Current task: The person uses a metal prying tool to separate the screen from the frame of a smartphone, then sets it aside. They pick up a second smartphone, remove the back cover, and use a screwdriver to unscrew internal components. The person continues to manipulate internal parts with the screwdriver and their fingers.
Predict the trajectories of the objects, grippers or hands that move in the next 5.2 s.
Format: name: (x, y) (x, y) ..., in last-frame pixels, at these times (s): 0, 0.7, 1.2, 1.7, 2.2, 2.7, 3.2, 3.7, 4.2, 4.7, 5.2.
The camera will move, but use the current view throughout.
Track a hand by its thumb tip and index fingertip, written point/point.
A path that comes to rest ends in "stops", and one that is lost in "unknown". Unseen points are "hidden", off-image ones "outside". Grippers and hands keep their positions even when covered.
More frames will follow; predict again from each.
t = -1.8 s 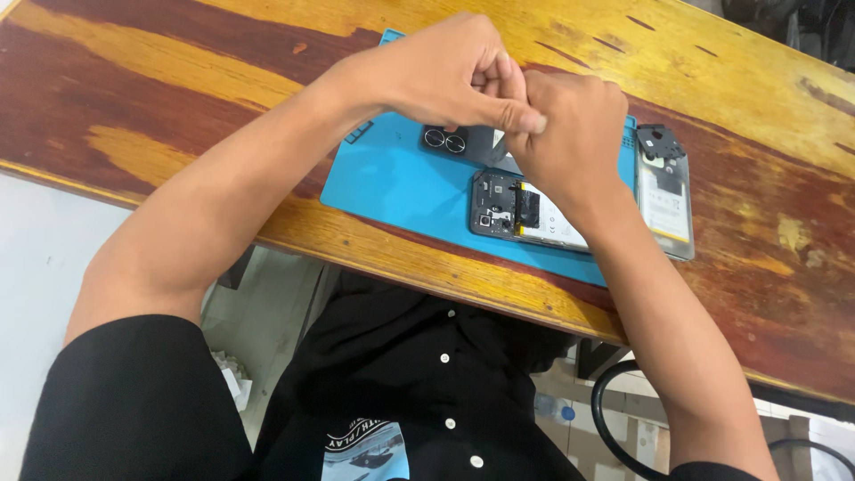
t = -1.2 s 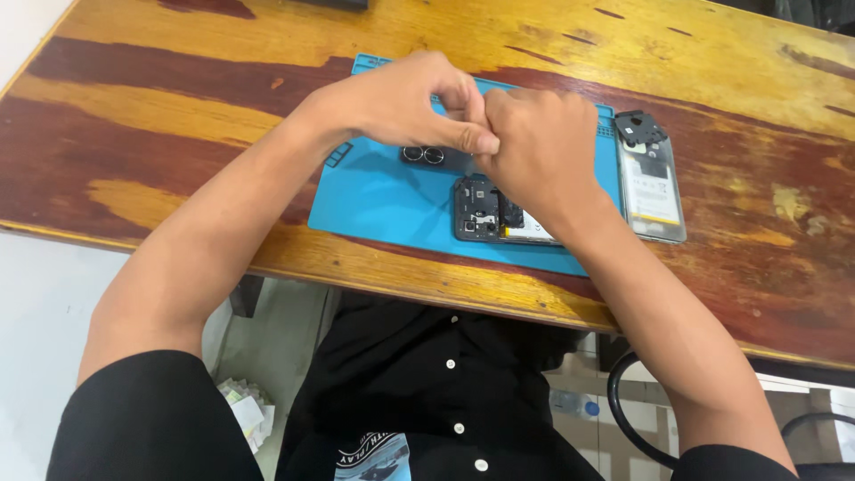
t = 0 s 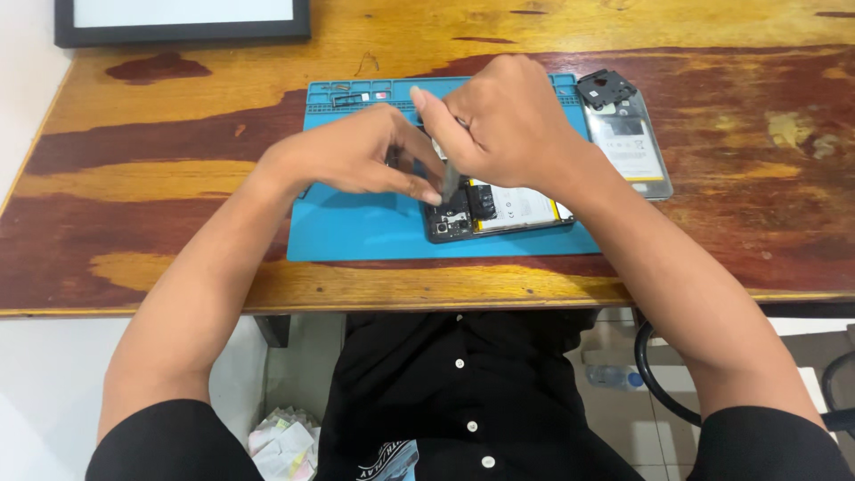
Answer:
gray precision screwdriver: (454, 163) hidden hidden (411, 221) (416, 204) (422, 185) (388, 211) (392, 179) (398, 175) (412, 169) (420, 180)
left hand: (432, 207)/(438, 187) (437, 224)/(433, 203) (429, 227)/(412, 206) (418, 221)/(425, 202) (410, 231)/(412, 211) (404, 236)/(399, 211) (391, 165)/(387, 136) (405, 166)/(385, 135) (399, 175)/(390, 135) (406, 174)/(385, 137) (388, 157)/(391, 138)
right hand: (422, 102)/(470, 146) (405, 133)/(441, 171) (396, 152)/(438, 181) (389, 167)/(437, 178) (392, 163)/(434, 190) (382, 168)/(416, 180) (359, 174)/(367, 180) (370, 212)/(387, 185) (384, 207)/(376, 159) (397, 203)/(398, 162) (410, 228)/(375, 167)

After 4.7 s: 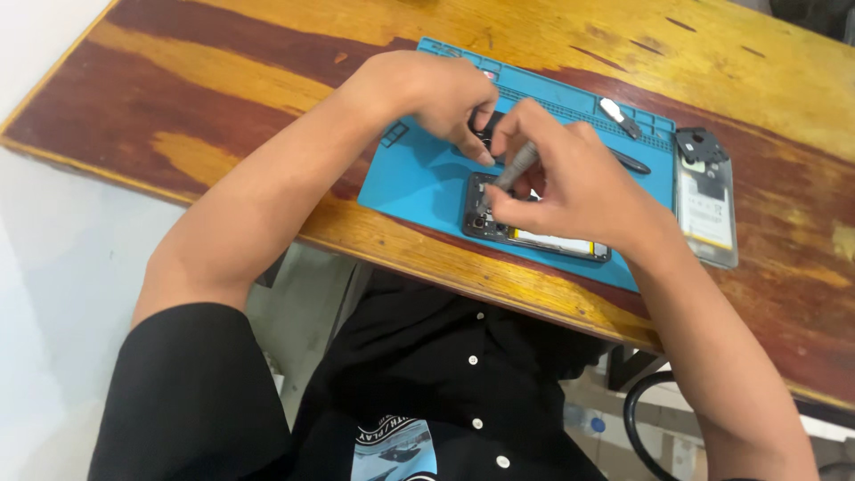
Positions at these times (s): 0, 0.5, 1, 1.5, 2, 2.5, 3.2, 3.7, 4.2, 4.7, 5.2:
gray precision screwdriver: (517, 166) (529, 179) (519, 191) (527, 176) (559, 137) (545, 144) (556, 143) (559, 137) (557, 127) (563, 133) (547, 147)
left hand: (479, 167)/(467, 124) (464, 144)/(471, 127) (461, 152)/(471, 128) (475, 158)/(471, 128) (483, 169)/(474, 127) stops
right hand: (487, 194)/(505, 154) (501, 223)/(491, 152) (490, 221)/(482, 173) (500, 205)/(500, 163) (526, 135)/(550, 133) (517, 145)/(538, 141) (529, 135)/(555, 136) (530, 137)/(550, 113) (530, 139)/(559, 112) (526, 148)/(576, 119) (517, 148)/(545, 143)

